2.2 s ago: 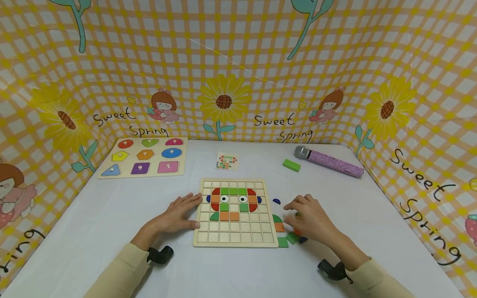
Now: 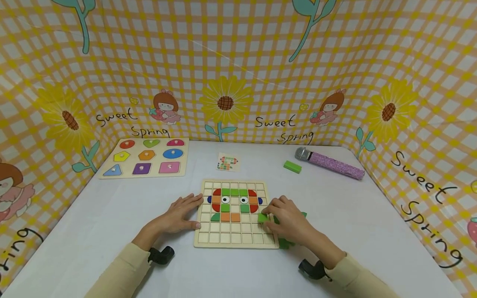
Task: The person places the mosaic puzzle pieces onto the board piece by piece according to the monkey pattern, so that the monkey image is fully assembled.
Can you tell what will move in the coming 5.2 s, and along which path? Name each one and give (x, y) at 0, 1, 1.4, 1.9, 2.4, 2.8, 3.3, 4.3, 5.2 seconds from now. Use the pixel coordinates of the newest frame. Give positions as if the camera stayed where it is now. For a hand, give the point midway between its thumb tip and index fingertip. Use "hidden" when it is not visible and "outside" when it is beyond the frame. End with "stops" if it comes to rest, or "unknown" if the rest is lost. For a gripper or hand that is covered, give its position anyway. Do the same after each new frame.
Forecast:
light green square tile: (263, 219) (215, 225) stops
green square tile: (284, 243) (284, 243) (284, 243) (284, 243) (284, 243) (284, 243) (284, 243) (283, 241) (237, 225)
right hand: (275, 218) (229, 224) (228, 225) (228, 225) (252, 220) (278, 223) (293, 240) (294, 240) (249, 224)

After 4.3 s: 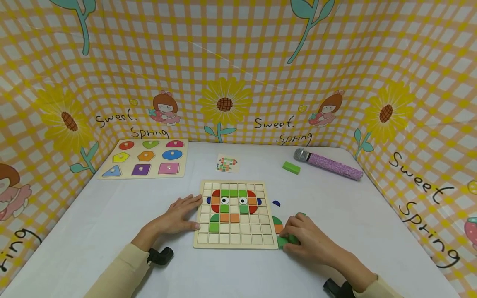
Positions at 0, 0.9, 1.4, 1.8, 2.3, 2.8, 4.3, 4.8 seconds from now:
green square tile: (282, 242) (237, 225) (225, 227) stops
orange square tile: (299, 222) (299, 222) (299, 222) (299, 222) (299, 222) hidden (297, 222) (289, 220)
right hand: (293, 240) (249, 225) (237, 225) (237, 225) (239, 226) (273, 224) (307, 222) (299, 220)

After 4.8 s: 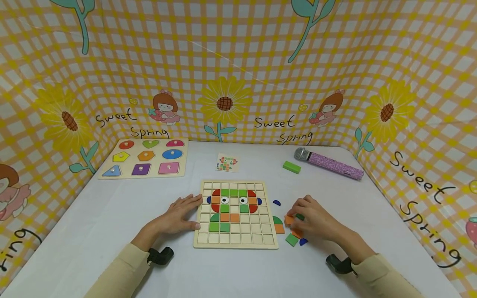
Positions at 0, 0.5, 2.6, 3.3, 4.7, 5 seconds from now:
orange square tile: (289, 220) (259, 225) (235, 227) stops
green quarter-circle tile: (301, 215) (301, 215) hidden (301, 215) (272, 220) (254, 226)
right hand: (300, 220) (270, 224) (285, 217) (313, 215) (281, 219) (264, 225)

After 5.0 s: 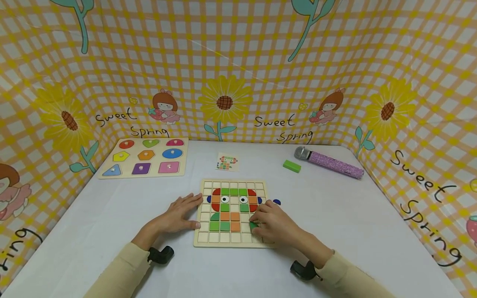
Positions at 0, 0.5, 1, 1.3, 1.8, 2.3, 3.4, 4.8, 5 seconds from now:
orange square tile: (298, 231) (298, 231) (298, 231) (298, 231) (298, 231) (298, 231) (296, 230) (220, 234) (215, 235)
right hand: (264, 224) (255, 225) (254, 226) (258, 224) (286, 220) (305, 231) (307, 229) (233, 231) (230, 233)

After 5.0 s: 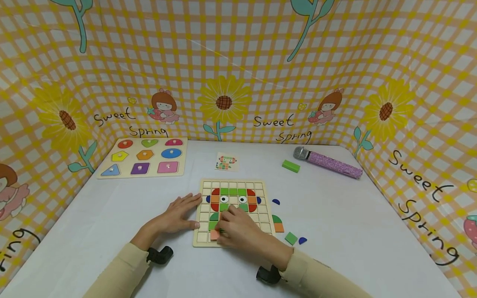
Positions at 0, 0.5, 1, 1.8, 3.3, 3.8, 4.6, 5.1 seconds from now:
green square tile: (291, 238) (291, 238) (291, 238) (291, 238) (284, 233) (248, 231) (224, 236) (224, 236)
right hand: (230, 233) (227, 234) (238, 231) (292, 231) (297, 233) (263, 231) (239, 235) (239, 236)

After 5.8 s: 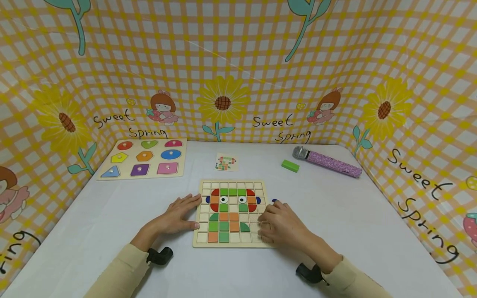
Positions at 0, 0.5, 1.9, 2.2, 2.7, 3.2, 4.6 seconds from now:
orange square tile: (278, 227) (278, 227) (279, 227) (278, 227) (258, 234) (237, 237) (235, 237)
right hand: (271, 226) (294, 229) (292, 228) (293, 226) (273, 232) (251, 236) (285, 219)

